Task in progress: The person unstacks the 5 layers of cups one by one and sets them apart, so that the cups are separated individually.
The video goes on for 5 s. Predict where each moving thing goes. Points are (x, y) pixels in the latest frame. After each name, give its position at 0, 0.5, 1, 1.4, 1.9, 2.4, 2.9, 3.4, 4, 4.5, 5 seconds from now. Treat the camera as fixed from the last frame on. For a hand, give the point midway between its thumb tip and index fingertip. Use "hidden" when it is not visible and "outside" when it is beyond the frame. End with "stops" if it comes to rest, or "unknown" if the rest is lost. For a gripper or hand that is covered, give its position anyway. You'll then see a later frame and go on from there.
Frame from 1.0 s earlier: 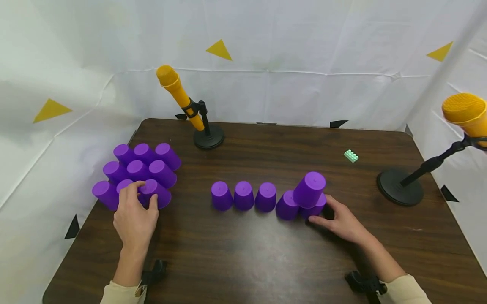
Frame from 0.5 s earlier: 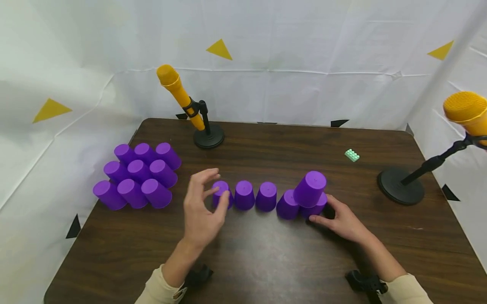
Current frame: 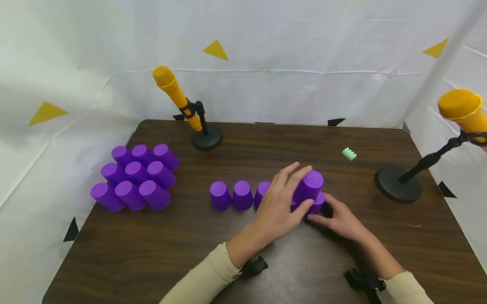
purple cup: (309, 187) (309, 186) (242, 197) (125, 219) (100, 222) (102, 221) (97, 219) stops
purple cup: (220, 196) (220, 196) (220, 196) (220, 196) (220, 196) (220, 196) (220, 196) (220, 196) (217, 199) (179, 213) (124, 221)
left hand: (310, 184) (315, 186) (245, 194) (131, 211) (103, 215) (101, 214) (153, 202) (224, 192) (221, 197) (182, 210) (131, 214)

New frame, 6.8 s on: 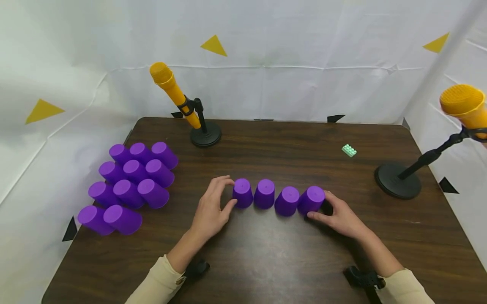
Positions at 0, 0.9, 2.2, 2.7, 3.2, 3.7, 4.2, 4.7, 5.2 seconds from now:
purple cup: (243, 193) (232, 197) (150, 217) (147, 217) stops
purple cup: (264, 194) (264, 194) (264, 194) (264, 194) (264, 194) (264, 194) (263, 195) (211, 171) (186, 157)
left hand: (237, 190) (234, 194) (155, 214) (149, 215) (199, 194) (268, 194) (268, 193) (216, 168) (190, 153)

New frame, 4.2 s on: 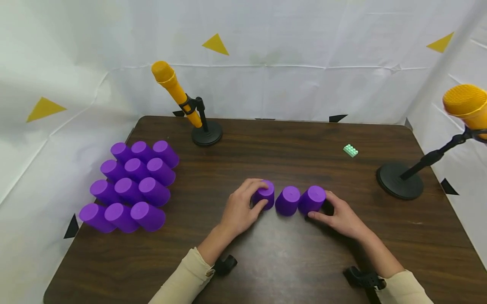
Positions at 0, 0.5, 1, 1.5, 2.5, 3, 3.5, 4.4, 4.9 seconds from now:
purple cup: (264, 194) (211, 170) (187, 156) stops
purple cup: (288, 201) (288, 201) (288, 201) (288, 201) (288, 199) (288, 200) (260, 198) (173, 215) (173, 217)
left hand: (268, 192) (217, 167) (191, 152) (189, 150) (290, 194) (292, 199) (264, 195) (179, 212) (178, 215)

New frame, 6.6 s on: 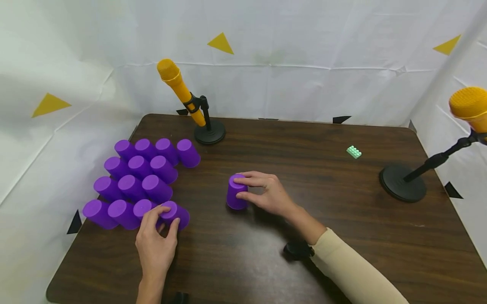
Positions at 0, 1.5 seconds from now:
purple cup: (237, 192) (181, 186)
right hand: (239, 187) (181, 186)

